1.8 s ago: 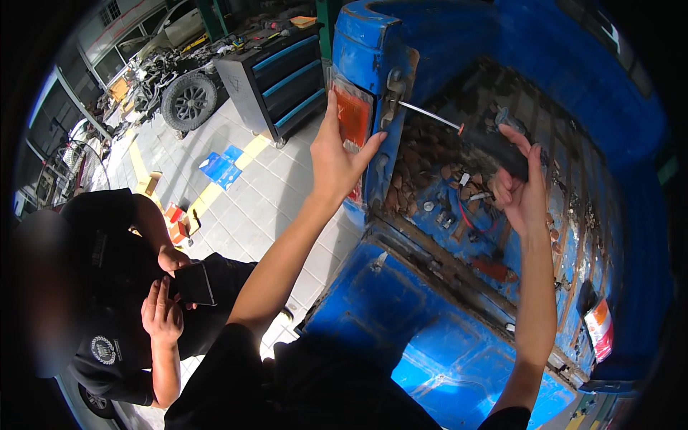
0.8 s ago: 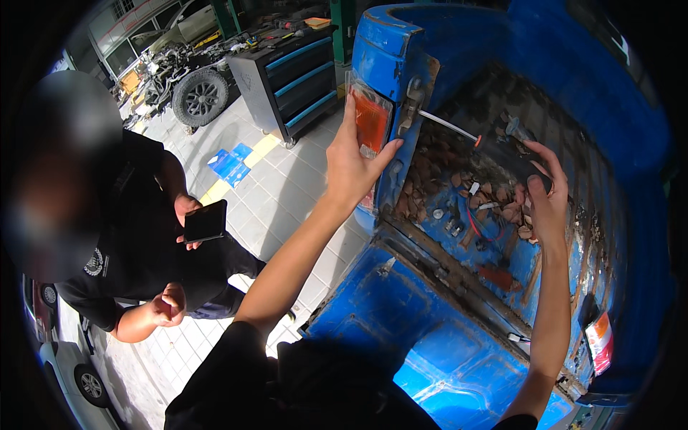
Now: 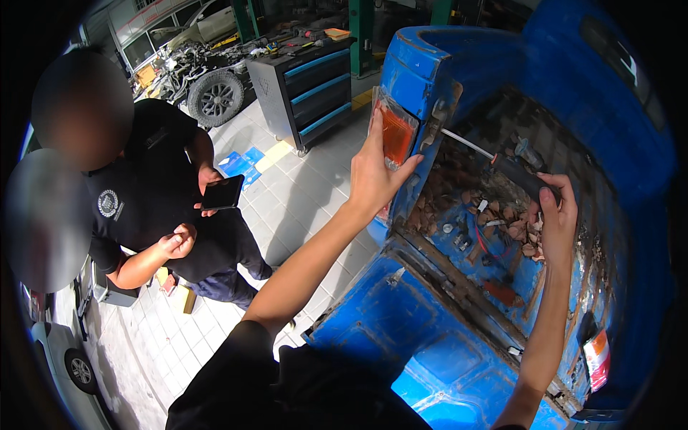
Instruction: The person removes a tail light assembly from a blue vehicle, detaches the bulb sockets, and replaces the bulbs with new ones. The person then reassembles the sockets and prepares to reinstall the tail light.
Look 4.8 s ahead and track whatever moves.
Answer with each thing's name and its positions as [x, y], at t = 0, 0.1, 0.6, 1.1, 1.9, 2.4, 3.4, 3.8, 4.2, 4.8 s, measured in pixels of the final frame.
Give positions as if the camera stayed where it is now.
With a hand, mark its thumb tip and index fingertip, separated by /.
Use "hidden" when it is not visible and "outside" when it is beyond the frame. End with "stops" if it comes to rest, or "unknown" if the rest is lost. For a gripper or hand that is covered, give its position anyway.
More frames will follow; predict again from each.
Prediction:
black-handled screwdriver: [507, 167] [510, 168] [509, 170] [510, 169] [517, 177] [512, 171] [510, 183] [511, 179] [506, 184] [494, 194]
plastic-wrapped tail light with black housing: [393, 147] [395, 149] [394, 146] [395, 147] [395, 137] [392, 120] stops
left hand: [418, 160]/[376, 109] [419, 159]/[377, 109] [420, 160]/[376, 110] [419, 160]/[379, 110] [417, 146]/[411, 124] [422, 143]/[430, 128] [426, 147]/[434, 127] [425, 147]/[430, 127] [423, 151]/[431, 129] [430, 147]/[428, 131]
right hand: [544, 187]/[539, 177] [541, 196]/[543, 181] [543, 201]/[549, 184] [550, 192]/[545, 176] [550, 205]/[563, 189] [551, 196]/[553, 182] [556, 203]/[566, 181] [551, 204]/[555, 185] [548, 204]/[543, 194] [535, 217]/[535, 206]

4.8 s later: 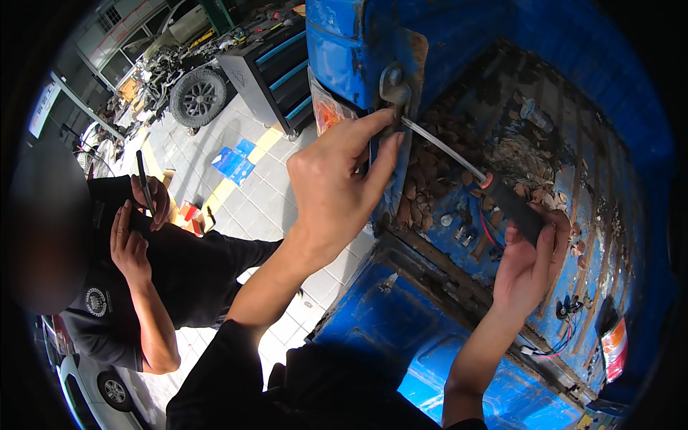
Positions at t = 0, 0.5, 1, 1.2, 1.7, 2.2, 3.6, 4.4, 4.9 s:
black-handled screwdriver: [498, 192] [490, 190] [480, 192] [476, 194] [493, 192] [492, 183] [521, 268] [554, 292] [546, 295]
small metal screw: [400, 118] [398, 120] [396, 121] [394, 120] hidden hidden [477, 220] hidden hidden
left hand: [394, 141]/[386, 119] [391, 140]/[382, 120] [390, 138]/[378, 119] [390, 146]/[381, 120] [390, 138]/[383, 119] [384, 127]/[381, 130] [452, 218]/[473, 213] [532, 264]/[534, 260] [506, 286]/[494, 287]
right hand: [555, 229]/[554, 210] [541, 219]/[535, 203] [517, 231]/[517, 208] [513, 231]/[512, 210] [531, 241]/[544, 212] [549, 224]/[548, 206] [554, 296]/[554, 284] [536, 314]/[543, 302] [539, 307]/[551, 299]

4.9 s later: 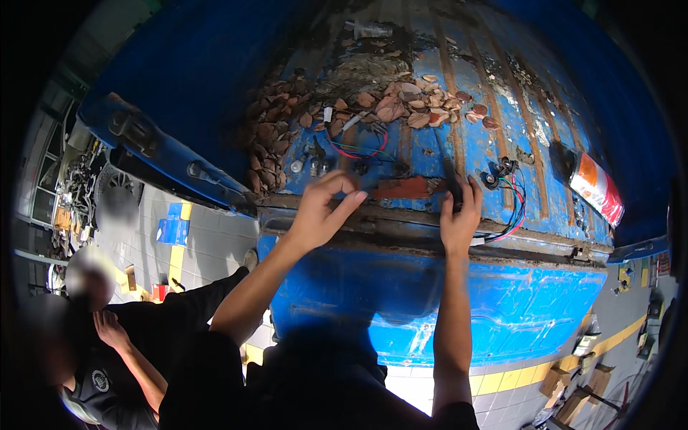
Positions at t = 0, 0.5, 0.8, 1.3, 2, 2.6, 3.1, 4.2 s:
plastic-wrapped tail light with black housing: [124, 164] [124, 164] [139, 185] [140, 187] [162, 175] [152, 171] [146, 207] [163, 314]
wired bunch of grey bulb sockets: hidden hidden hidden hidden hidden hidden [181, 153] [184, 300]
left hand: [363, 192]/[355, 200] [121, 179]/[131, 157] [130, 133]/[156, 118] [132, 126]/[156, 113] [166, 144]/[192, 129] [168, 156]/[196, 141] [168, 180]/[189, 160] [183, 257]/[190, 276]
right hand: [453, 193]/[461, 178] [219, 234]/[218, 203] [193, 204]/[198, 186] [189, 193]/[194, 188] [195, 185]/[203, 183] [178, 184]/[183, 176] [185, 244]/[187, 242] [181, 307]/[182, 293]

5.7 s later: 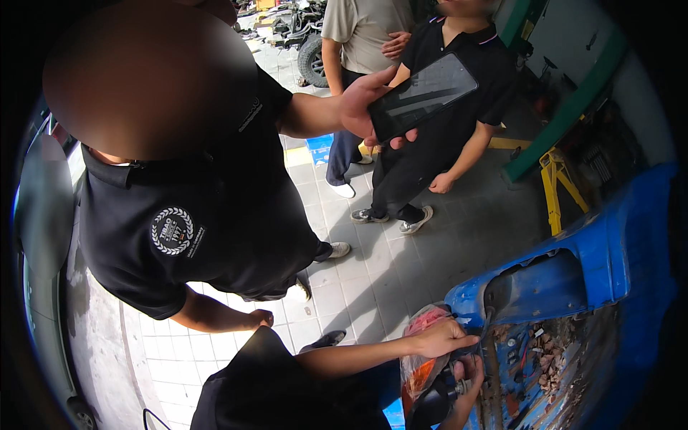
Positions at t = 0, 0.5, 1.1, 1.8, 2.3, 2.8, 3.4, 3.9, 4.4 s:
plastic-wrapped tail light with black housing: [428, 368] [429, 364] [431, 383] [399, 383] [390, 377] [392, 388] [391, 385] [383, 368] [386, 370]
wired bunch of grey bulb sockets: [461, 376] [464, 376] [467, 368] [423, 349] [418, 337] [428, 354] [417, 386] [415, 386] [411, 380]
left hand: [476, 338]/[448, 347] [480, 340]/[458, 349] [488, 317]/[459, 326] [471, 319]/[450, 333] [454, 314]/[440, 329] [457, 319]/[431, 335] [453, 320]/[423, 333] [445, 308]/[419, 323] [439, 305]/[413, 323]
right hand: [459, 363]/[465, 360] [466, 361]/[459, 362] [467, 343]/[467, 350] [458, 354]/[454, 357] [452, 349]/[449, 351] [459, 346]/[453, 351] [435, 365]/[432, 368] [431, 369]/[427, 364] [436, 365]/[429, 360]

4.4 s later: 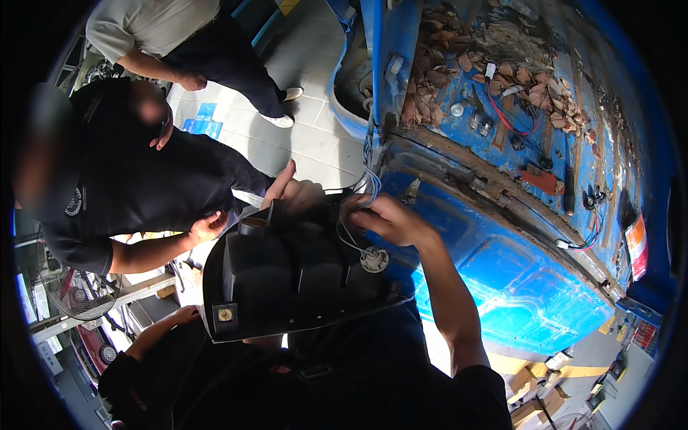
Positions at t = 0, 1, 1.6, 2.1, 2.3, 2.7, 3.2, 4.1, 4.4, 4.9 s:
plastic-wrapped tail light with black housing: [303, 272] [309, 311] [313, 325] [352, 303] [401, 267] [559, 139] [573, 121] stops
wired bunch of grey bulb sockets: [371, 247] [351, 223] [370, 212] [354, 203] [348, 200] [332, 192] [332, 192] [332, 192] [351, 186] [331, 185]
left hand: [290, 163]/[280, 206] [287, 211]/[285, 258] [290, 235]/[290, 278] [450, 200]/[398, 251] [516, 166]/[477, 229] [417, 210]/[440, 207] [368, 273]/[371, 266] [337, 174]/[335, 149] [355, 169]/[365, 150] [347, 181]/[345, 165]
right hand: [353, 220]/[343, 221] [393, 203]/[381, 202] [395, 190]/[391, 184] [467, 298]/[452, 260] [488, 279]/[491, 250] [591, 213]/[592, 199] [589, 163]/[585, 159] [552, 173]/[570, 160] [416, 169]/[411, 158] [383, 177]/[384, 150]

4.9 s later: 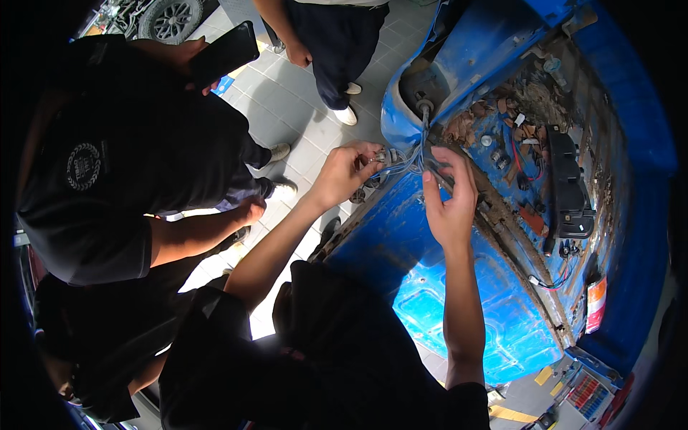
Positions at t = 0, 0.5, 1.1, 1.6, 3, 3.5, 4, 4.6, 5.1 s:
wired bunch of grey bulb sockets: [378, 163] [382, 159] [405, 165] [411, 164] [418, 163] [412, 165] [410, 158] [437, 178] [450, 176]
left hand: [378, 167]/[380, 151] [372, 162]/[374, 147] [387, 179]/[374, 166] [392, 174]/[385, 161] [406, 186]/[396, 161] [405, 192]/[391, 168] [418, 190]/[412, 141] [436, 193]/[440, 160] [443, 198]/[454, 167]
right hand: [426, 172]/[435, 150] [388, 164]/[391, 141] [396, 180]/[399, 159] [403, 177]/[404, 155] [420, 185]/[415, 158] [416, 190]/[411, 161] [423, 175]/[412, 152] [448, 189]/[452, 193] [466, 178]/[461, 193]

